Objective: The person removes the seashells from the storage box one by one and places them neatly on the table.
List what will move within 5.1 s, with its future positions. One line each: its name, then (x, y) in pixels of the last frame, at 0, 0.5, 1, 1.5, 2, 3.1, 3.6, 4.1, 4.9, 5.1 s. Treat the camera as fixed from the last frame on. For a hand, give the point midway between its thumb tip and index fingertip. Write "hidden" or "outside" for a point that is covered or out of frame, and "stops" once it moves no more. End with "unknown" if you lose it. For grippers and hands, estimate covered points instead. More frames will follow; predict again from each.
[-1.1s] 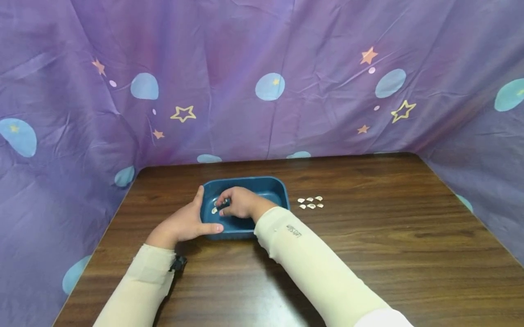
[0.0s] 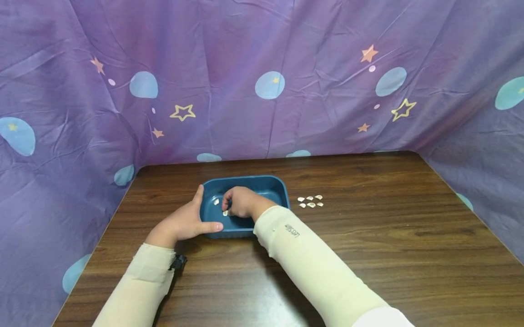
small white seashell: (225, 213) (226, 214) (225, 213) (223, 210) (221, 197) (285, 182) (300, 200) (303, 211) stops
right hand: (236, 213) (235, 213) (235, 212) (234, 210) (231, 198) (293, 184) (308, 199) (312, 211) (308, 200) (296, 192)

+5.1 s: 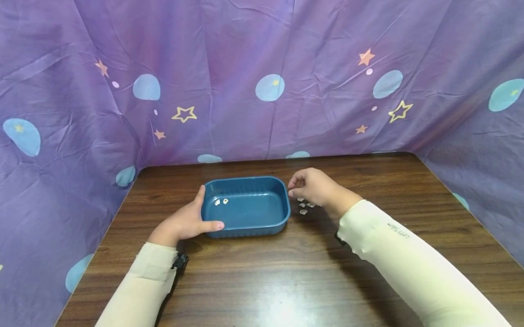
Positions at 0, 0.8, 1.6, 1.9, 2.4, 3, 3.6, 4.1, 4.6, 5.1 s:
small white seashell: (225, 201) (225, 201) (225, 201) (225, 201) (225, 201) (232, 210) stops
right hand: (296, 192) (250, 191) (233, 196) (234, 201) (235, 204) (242, 210) stops

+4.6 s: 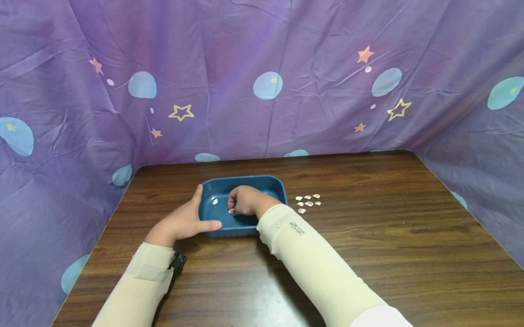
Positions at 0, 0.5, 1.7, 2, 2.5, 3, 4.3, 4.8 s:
small white seashell: (231, 211) (231, 211) (236, 190) (262, 184) (302, 194) (311, 209) stops
right hand: (240, 211) (240, 211) (245, 191) (270, 185) (309, 196) (317, 208) (275, 188) (245, 191)

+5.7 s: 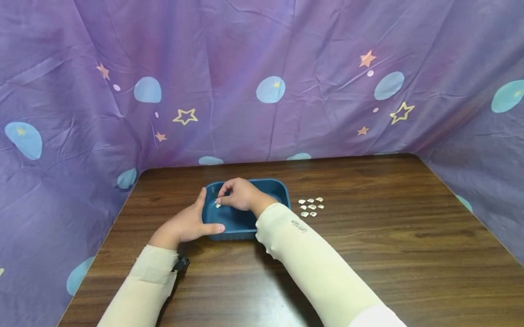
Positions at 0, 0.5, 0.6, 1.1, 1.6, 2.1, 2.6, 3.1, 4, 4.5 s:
small white seashell: (218, 205) (218, 205) (218, 205) (218, 205) (226, 211) (227, 213) (227, 214) (223, 201) (298, 188) (322, 207)
right hand: (228, 200) (228, 204) (228, 204) (228, 206) (236, 211) (237, 212) (236, 212) (233, 201) (306, 191) (328, 206)

